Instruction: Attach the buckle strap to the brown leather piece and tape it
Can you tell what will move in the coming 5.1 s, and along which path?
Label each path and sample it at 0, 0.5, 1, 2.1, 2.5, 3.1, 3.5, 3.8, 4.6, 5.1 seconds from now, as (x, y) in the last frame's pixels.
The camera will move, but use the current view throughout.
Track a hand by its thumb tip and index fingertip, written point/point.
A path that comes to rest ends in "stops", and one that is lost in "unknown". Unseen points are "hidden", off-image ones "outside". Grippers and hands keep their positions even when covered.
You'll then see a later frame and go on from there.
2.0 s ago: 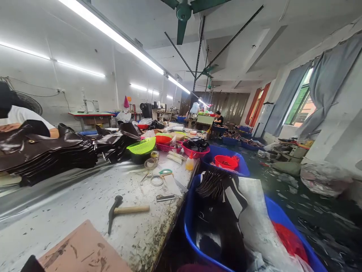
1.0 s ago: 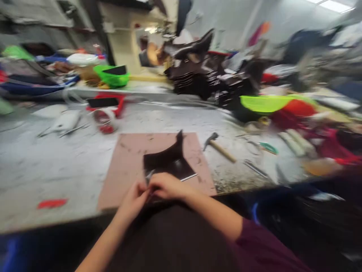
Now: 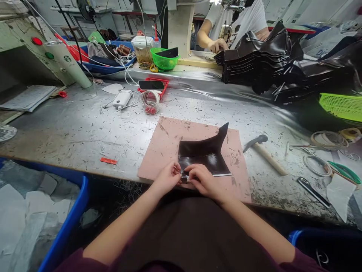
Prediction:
small brown leather piece: (205, 156) (199, 156) hidden (200, 151) stops
thin strap with gold buckle: (313, 191) (313, 191) (312, 175) (241, 180) (238, 180) (238, 180) (237, 177) (235, 178) (217, 170) (212, 167)
thin white backing strip: (215, 175) (238, 177) hidden hidden hidden hidden hidden hidden hidden hidden
right hand: (191, 177)/(192, 180) (253, 176)/(260, 186) (311, 180)/(303, 176) (246, 185)/(243, 188) (244, 185)/(241, 189) (243, 186)/(239, 190) (243, 184)/(239, 185) (243, 184)/(238, 186) (272, 191)/(269, 198) (254, 195)/(254, 204)

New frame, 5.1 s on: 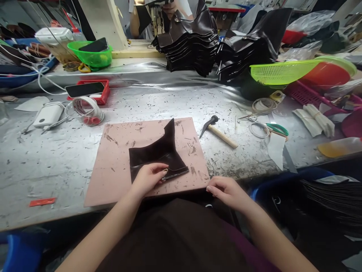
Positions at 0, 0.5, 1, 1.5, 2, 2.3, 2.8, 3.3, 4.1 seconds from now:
large brown leather piece: hidden hidden hidden (331, 232) (315, 227) (283, 239) (158, 228) (151, 220) (151, 218)
right hand: (208, 186)/(210, 194) (192, 183)/(181, 178) (184, 186)/(173, 176) (267, 164)/(262, 158) (350, 248)/(340, 249) (279, 190)/(265, 182) (145, 199)/(151, 197) (146, 196)/(154, 195) (147, 194)/(154, 194)

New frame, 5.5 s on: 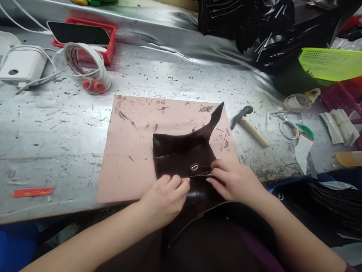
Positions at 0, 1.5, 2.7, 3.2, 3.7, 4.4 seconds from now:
small brown leather piece: (186, 153) (186, 153) (195, 141) (195, 141) (196, 141) (200, 138)
large brown leather piece: (201, 202) (210, 194) (194, 188) (198, 182) (203, 176) (188, 191)
wide white tape patch: (303, 153) (303, 153) (303, 153) (303, 153) (300, 148) (192, 162)
left hand: (177, 193)/(186, 185) (202, 183)/(205, 180) (182, 148)/(174, 128) unknown
right hand: (210, 177)/(212, 177) (223, 168)/(225, 173) (230, 180)/(237, 181) (292, 121)/(304, 100) (320, 139)/(315, 141) (225, 157)/(217, 151)

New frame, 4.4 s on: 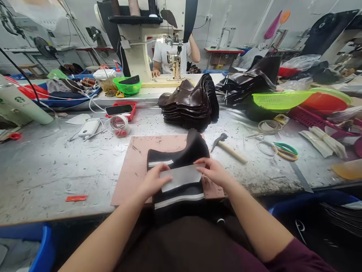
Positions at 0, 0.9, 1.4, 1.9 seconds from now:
wide white tape patch: (181, 178) (181, 176) (177, 179) (171, 181)
left hand: (171, 178)/(170, 175) (170, 175)/(172, 174) (165, 184)/(173, 181) (154, 189)/(162, 188)
right hand: (198, 169)/(194, 166) (192, 173)/(189, 174) (184, 181)/(182, 171) (172, 183)/(167, 183)

